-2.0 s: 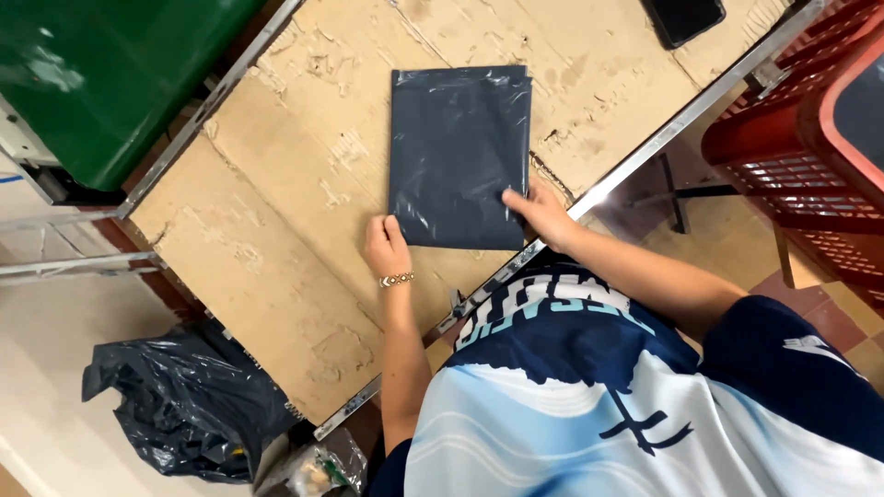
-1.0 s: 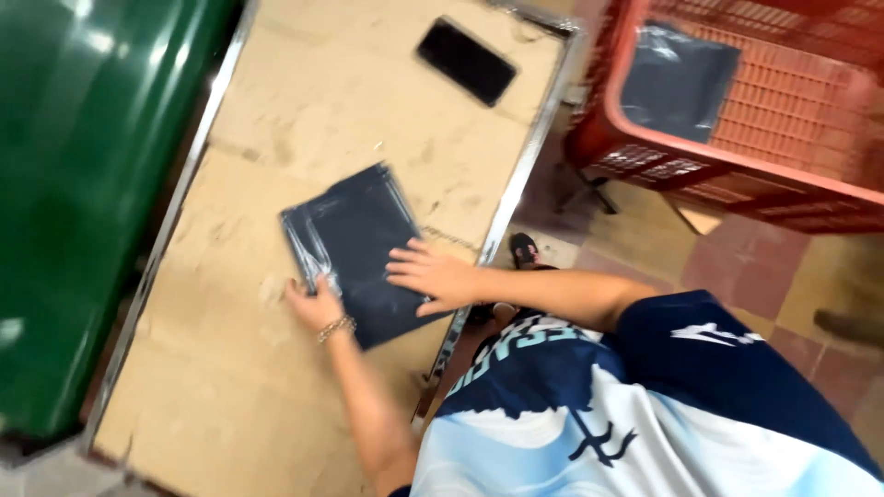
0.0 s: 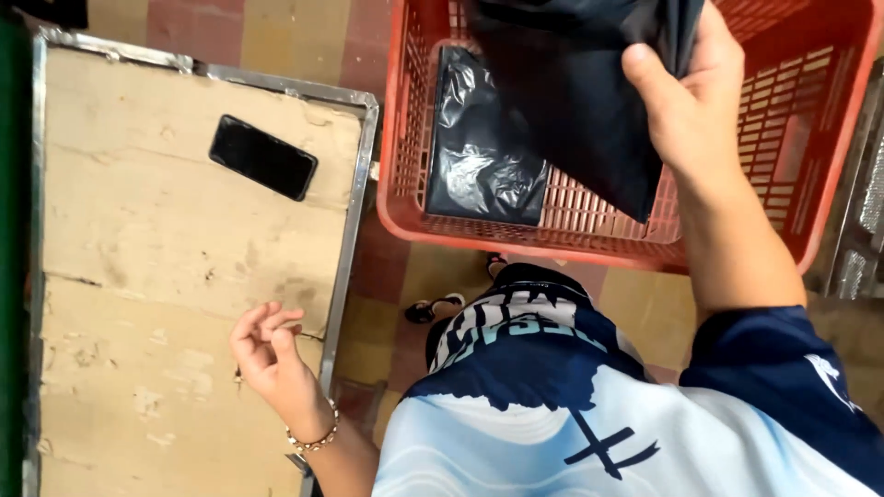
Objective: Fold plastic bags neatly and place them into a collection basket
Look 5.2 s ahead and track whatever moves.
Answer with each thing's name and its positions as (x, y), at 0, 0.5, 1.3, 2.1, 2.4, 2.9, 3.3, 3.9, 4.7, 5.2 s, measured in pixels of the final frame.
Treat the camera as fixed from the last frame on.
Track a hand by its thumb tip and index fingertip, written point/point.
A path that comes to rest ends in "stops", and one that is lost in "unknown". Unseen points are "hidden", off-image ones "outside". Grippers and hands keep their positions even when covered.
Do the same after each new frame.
dark plastic bag: (587, 90) (492, 137) (479, 134) (479, 134) (479, 134) (479, 134) (479, 134) (479, 134) (479, 134) hidden
left hand: (278, 328)/(263, 314) (310, 331)/(304, 323) (313, 371)/(316, 357) (299, 478)/(297, 465) (225, 471)/(224, 458) (187, 448)/(190, 446) (108, 418)/(123, 406) (30, 456)/(76, 394) (221, 491)/outside outside
right hand: (621, 49)/(638, 14) (533, 104)/(540, 99) (518, 99)/(535, 54) (201, 348)/(176, 309) (205, 343)/(177, 304) (191, 342)/(195, 305) (189, 345)/(185, 306) (194, 348)/(188, 313) (174, 379)/(182, 358) (130, 309)/(105, 292)

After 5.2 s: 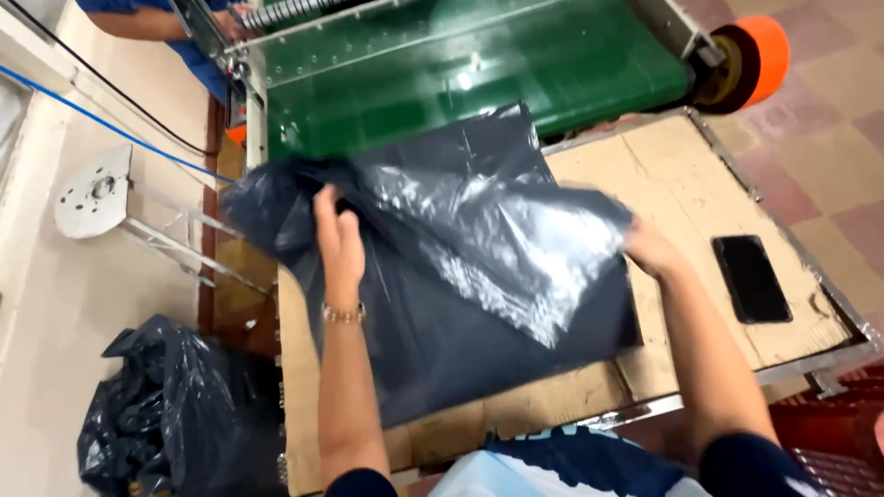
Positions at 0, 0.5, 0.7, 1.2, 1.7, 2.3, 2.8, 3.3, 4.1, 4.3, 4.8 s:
dark plastic bag: (449, 262) (440, 237) (429, 256) (458, 289) (453, 244) (448, 183) (458, 181) (451, 179) (434, 193) (438, 178) (473, 206)
left hand: (343, 221)/(333, 202) (360, 393)/(347, 404) (351, 387)/(345, 390) (361, 415)/(354, 423) (436, 371)/(414, 338) (396, 275)/(372, 252) (465, 255)/(453, 224) (409, 269)/(396, 248) (417, 257)/(413, 232) (408, 268)/(399, 241) (347, 265)/(342, 258)
right hand: (597, 243)/(591, 221) (605, 305)/(607, 314) (600, 296)/(607, 301) (638, 339)/(651, 344) (546, 351)/(544, 308) (497, 237)/(504, 202) (522, 163)/(543, 154) (559, 206)/(553, 197) (475, 233)/(469, 213) (500, 232)/(499, 199) (548, 195)/(548, 187)

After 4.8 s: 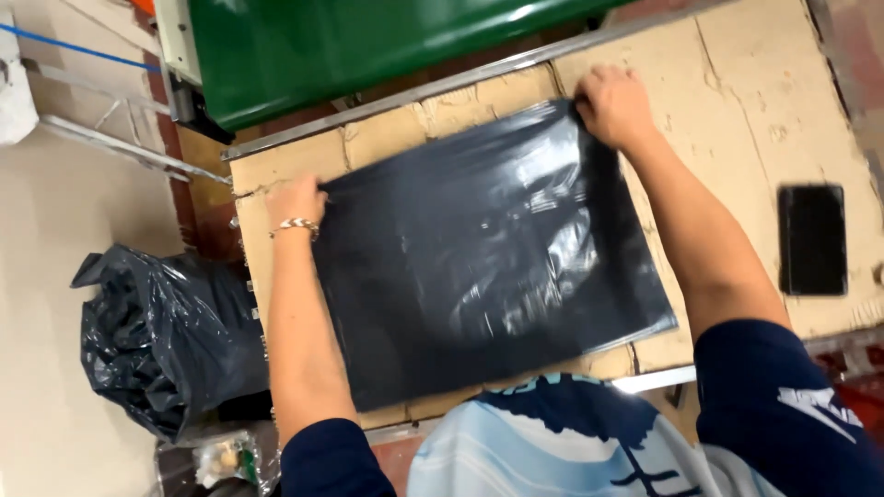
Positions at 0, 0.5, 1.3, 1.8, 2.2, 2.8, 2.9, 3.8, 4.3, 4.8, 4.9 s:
dark plastic bag: (486, 255) (493, 291) (492, 297) (491, 289) (494, 288) (489, 288) (487, 287) (578, 281) (585, 285) (655, 375) (737, 425)
left hand: (324, 195)/(317, 186) (323, 320)/(323, 326) (480, 326)/(471, 302) (435, 287)/(402, 261) (413, 294)/(379, 263) (387, 370)/(397, 361) (389, 372)/(394, 360) (488, 258)/(492, 261) (491, 275)/(484, 280) (601, 308)/(597, 298) (641, 362)/(642, 354)
right hand: (579, 106)/(580, 95) (643, 220)/(647, 214) (474, 332)/(466, 292) (516, 254)/(528, 213) (537, 238)/(549, 192) (542, 206)/(552, 218) (531, 228)/(523, 238) (595, 324)/(579, 320) (610, 336)/(615, 337) (678, 336)/(753, 273) (748, 364)/(776, 312)

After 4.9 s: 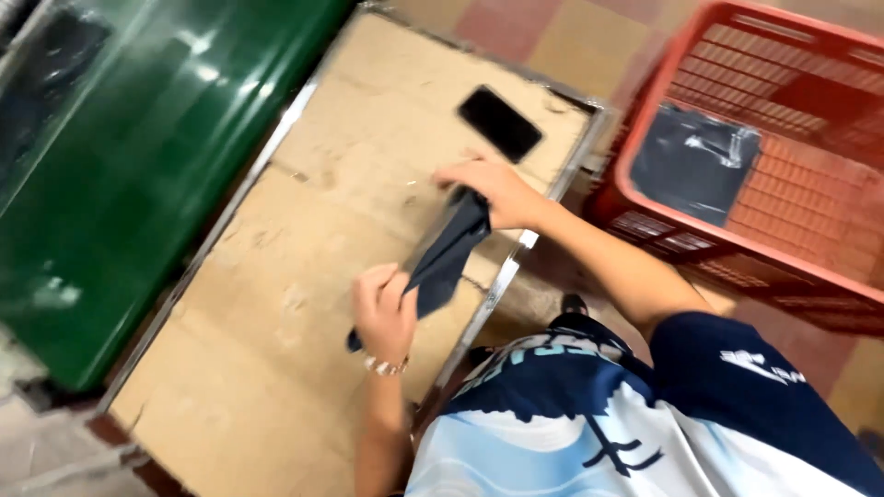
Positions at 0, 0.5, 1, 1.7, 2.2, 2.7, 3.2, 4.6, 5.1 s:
dark plastic bag: (439, 262) (869, 65) (694, 164) (681, 165) stops
left hand: (414, 276)/(406, 271) (448, 269)/(425, 261) (453, 308)/(439, 301) (408, 346)/(392, 341) (328, 437)/(319, 432) (308, 443)/(294, 437) (297, 375)/(296, 379) stops
right hand: (456, 221)/(443, 180) outside (699, 134)/(695, 127) (703, 81)/(722, 53) (379, 236)/(357, 194) (364, 261)/(354, 223) stops

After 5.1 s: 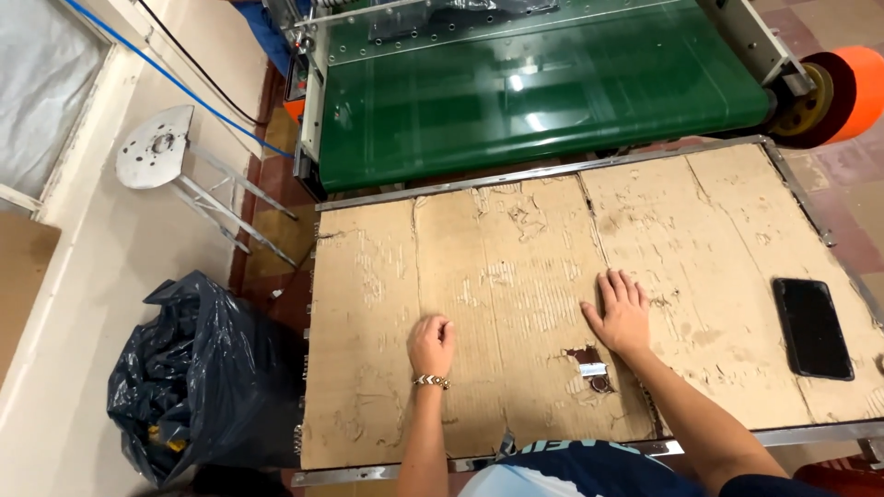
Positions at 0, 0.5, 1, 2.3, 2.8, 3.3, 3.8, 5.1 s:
dark plastic bag: (463, 17) hidden hidden (489, 115) (487, 200) (476, 336) (494, 247) (507, 279)
left hand: (450, 323)/(448, 325) (451, 325)/(447, 327) (451, 322)/(448, 325) (422, 208)/(440, 204) (427, 335)/(422, 313) (348, 456)/(344, 448) (406, 277)/(380, 255) (438, 364)/(406, 341)
right hand: (579, 304)/(598, 274) (579, 308)/(600, 271) (580, 307)/(589, 280) (585, 307)/(595, 283) (624, 282)/(643, 262) (706, 445)/(705, 448) (637, 268)/(642, 268) (609, 318)/(621, 283)

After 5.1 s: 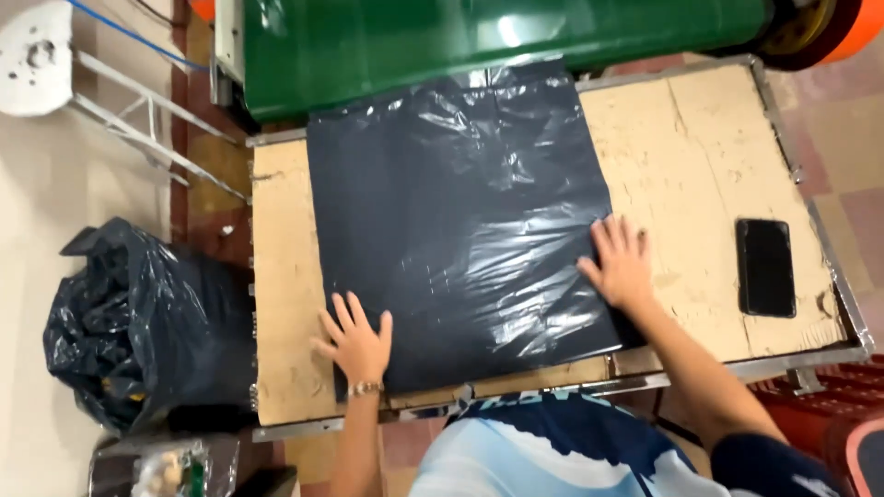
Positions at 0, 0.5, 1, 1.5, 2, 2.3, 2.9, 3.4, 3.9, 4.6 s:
dark plastic bag: (463, 232) (462, 243) (471, 240) (469, 262) (466, 268) (459, 266) (445, 224) (465, 271) (466, 270) (472, 273)
left hand: (395, 317)/(359, 295) (422, 224)/(396, 197) (473, 198)/(462, 164) (393, 214)/(378, 210) (329, 210)/(318, 200) (408, 203)/(393, 173) (296, 173)/(295, 177) (347, 346)/(346, 346) (462, 309)/(446, 272) (478, 272)/(467, 233)
right hand: (569, 265)/(582, 228) (515, 193)/(519, 155) (545, 99)/(566, 80) (587, 174)/(584, 170) (575, 164)/(560, 156) (497, 191)/(491, 155) (589, 122)/(591, 111) (611, 296)/(613, 290) (470, 308)/(468, 258) (471, 259)/(482, 215)

